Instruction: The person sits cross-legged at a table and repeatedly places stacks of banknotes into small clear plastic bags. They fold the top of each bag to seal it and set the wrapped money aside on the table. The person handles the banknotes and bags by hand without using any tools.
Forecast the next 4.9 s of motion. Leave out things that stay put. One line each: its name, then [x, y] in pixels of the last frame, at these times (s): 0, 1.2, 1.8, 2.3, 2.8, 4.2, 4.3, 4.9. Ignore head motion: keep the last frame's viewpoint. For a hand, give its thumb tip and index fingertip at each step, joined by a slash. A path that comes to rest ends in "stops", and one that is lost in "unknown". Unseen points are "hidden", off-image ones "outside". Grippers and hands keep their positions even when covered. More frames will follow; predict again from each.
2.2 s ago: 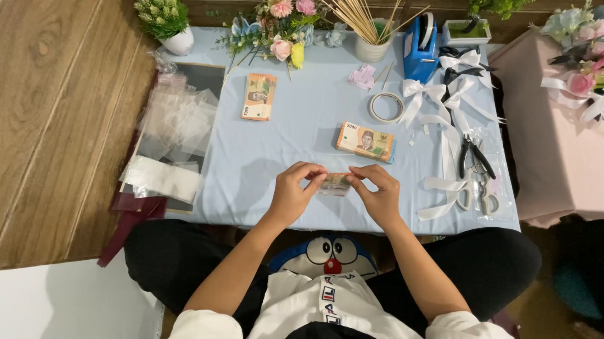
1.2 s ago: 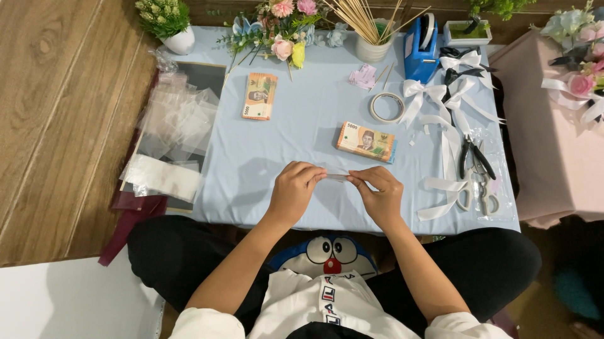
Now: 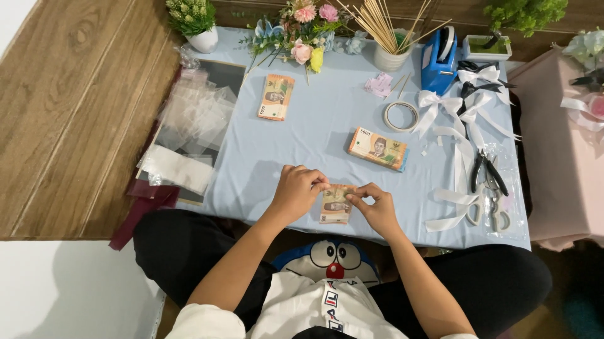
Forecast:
banknote in clear plastic sleeve: [336, 203] [294, 143] [277, 94] hidden hidden hidden hidden hidden
stack of sleeved orange banknotes: [276, 98] [276, 98] [276, 98] [278, 92] [281, 91] [334, 181] [334, 182] [340, 183]
left hand: [328, 186]/[324, 186] [282, 141]/[282, 137] [264, 93]/[262, 90] [282, 97]/[260, 91] [288, 97]/[267, 89] [324, 190]/[318, 174] stops
right hand: [347, 198]/[352, 194] [364, 184]/[360, 185] [370, 184]/[370, 186] [369, 184]/[369, 185] [369, 183]/[369, 186] [354, 198]/[358, 175] [354, 198]/[361, 175] [356, 200]/[373, 174]

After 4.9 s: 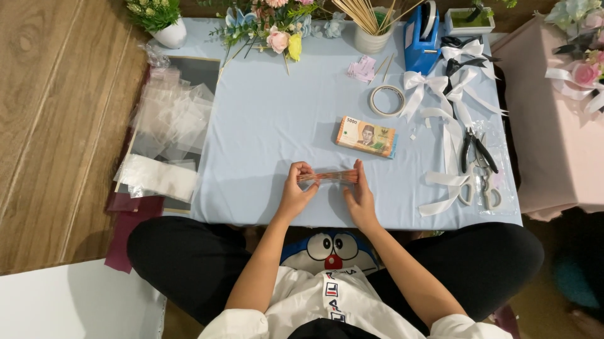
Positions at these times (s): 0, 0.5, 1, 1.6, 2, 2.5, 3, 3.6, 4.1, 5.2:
stack of sleeved orange banknotes: [328, 176] [328, 176] [324, 178] [326, 178] [338, 178] [331, 181] [324, 179] [265, 100] [257, 80] [257, 84]
left hand: [318, 184]/[308, 169] [317, 182]/[308, 169] [317, 181]/[307, 170] [318, 186]/[314, 161] [332, 180]/[332, 180] [323, 185]/[323, 179] [306, 183]/[307, 177] [258, 116]/[252, 115] [258, 93]/[251, 96] [196, 129]/[174, 127]
right hand: [347, 190]/[362, 162] [348, 186]/[357, 161] [347, 179]/[349, 179] [347, 180]/[348, 179] [347, 181]/[348, 179] [340, 183]/[342, 182] [340, 181]/[344, 180] [381, 166]/[379, 165] stops

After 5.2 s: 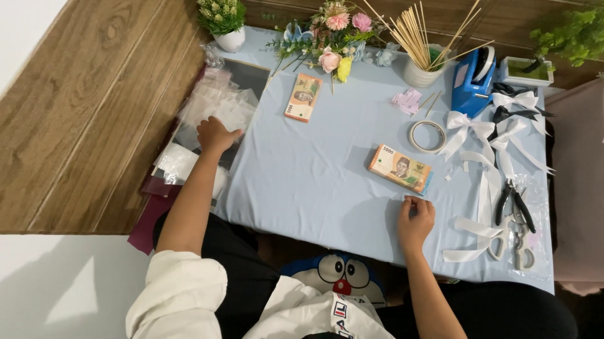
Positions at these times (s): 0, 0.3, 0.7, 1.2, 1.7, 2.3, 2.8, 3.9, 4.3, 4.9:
small clear plastic bag: hidden hidden [261, 134] [354, 191] [348, 211] [349, 216] [351, 213] [354, 209] [355, 204] [351, 191]
left hand: [237, 131]/[217, 126] [242, 134]/[224, 130] [258, 131]/[259, 119] [338, 199]/[351, 185] [350, 202]/[353, 199] [354, 204]/[356, 206] [354, 208]/[354, 207] [346, 206]/[347, 206] [338, 205]/[335, 203] [344, 200]/[353, 205]
right hand: [409, 201]/[406, 201] [410, 202]/[408, 202] [413, 202]/[409, 202] [376, 212]/[383, 200] [360, 215]/[359, 211] [354, 207]/[355, 205] [360, 207]/[360, 205] [377, 198]/[377, 199] [393, 200]/[389, 204] [378, 206]/[378, 208]

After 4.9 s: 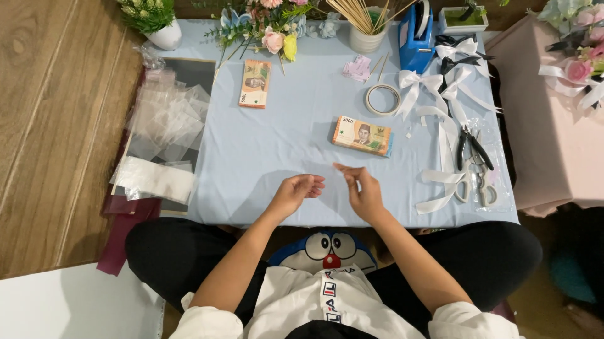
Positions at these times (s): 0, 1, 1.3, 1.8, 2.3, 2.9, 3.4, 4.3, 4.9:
small clear plastic bag: [317, 166] [295, 170] [285, 168] [278, 168] [277, 163] [279, 165] [282, 166] [281, 165] [278, 163]
orange 5000 rupiah banknote: [362, 135] [362, 135] [362, 135] [359, 133] [363, 136] [324, 188] stops
left hand: [312, 176]/[322, 179] [292, 164]/[292, 159] [283, 162]/[281, 149] [285, 164]/[284, 156] [283, 159]/[282, 153] [287, 157]/[288, 153] [291, 156]/[291, 155] [296, 160]/[294, 157] [294, 160]/[290, 155]
right hand: [345, 175]/[345, 177] [355, 161]/[356, 154] [368, 138]/[367, 126] [364, 137]/[371, 123] [364, 141]/[371, 137] [329, 184]/[328, 186] [330, 184]/[328, 185] stops

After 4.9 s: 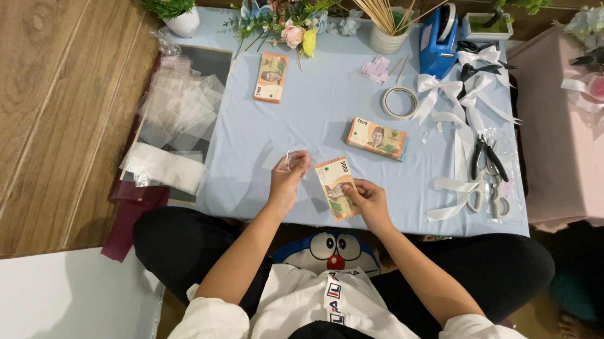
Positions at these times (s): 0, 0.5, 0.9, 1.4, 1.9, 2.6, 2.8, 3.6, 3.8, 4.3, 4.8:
small clear plastic bag: [292, 160] [292, 161] [292, 163] [294, 164] [299, 165] [302, 168] [304, 167] [303, 160] [301, 157] [310, 167] [314, 170]
orange 5000 rupiah banknote: [338, 188] [336, 190] [336, 194] [337, 196] [338, 197] [337, 193] [335, 191] [332, 183] [332, 181] stops
left hand: [308, 158]/[305, 153] [312, 162]/[308, 155] [318, 165]/[313, 159] [323, 170]/[320, 164] [326, 171]/[322, 164] [332, 178]/[327, 171] [335, 179]/[329, 172] [330, 174]/[327, 171] [335, 177]/[330, 172] stops
right hand: [342, 186]/[341, 181] [340, 189]/[339, 184] [337, 194]/[337, 186] [339, 195]/[339, 187] [338, 195]/[336, 187] [336, 194]/[335, 185] [336, 192]/[335, 185] [335, 187]/[340, 182] [335, 187]/[339, 181] [335, 187]/[343, 180] [337, 188]/[343, 202]

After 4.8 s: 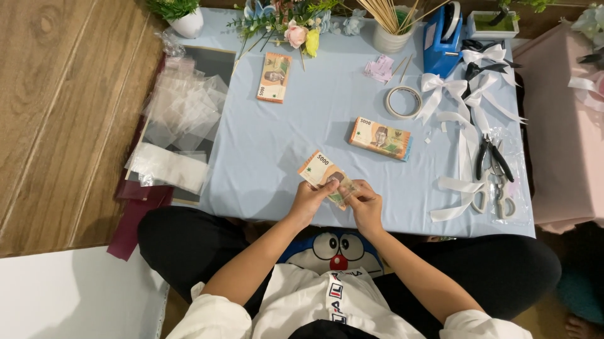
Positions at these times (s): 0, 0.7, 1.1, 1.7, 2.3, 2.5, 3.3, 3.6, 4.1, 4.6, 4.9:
small clear plastic bag: [316, 169] [332, 174] [335, 176] [335, 176] [332, 174] [334, 174] [331, 175] stops
left hand: [339, 181]/[335, 175] [329, 169]/[324, 171] [335, 171]/[328, 178] [336, 173]/[328, 179] [337, 173]/[331, 174] [339, 176]/[333, 175] [331, 166]/[324, 176] [330, 168]/[325, 176] [327, 168]/[324, 172] [331, 170]/[326, 175] [311, 165]/[307, 155]
right hand: [339, 188]/[345, 202] [344, 183]/[351, 196] [336, 185]/[345, 187] [340, 186]/[349, 197] stops

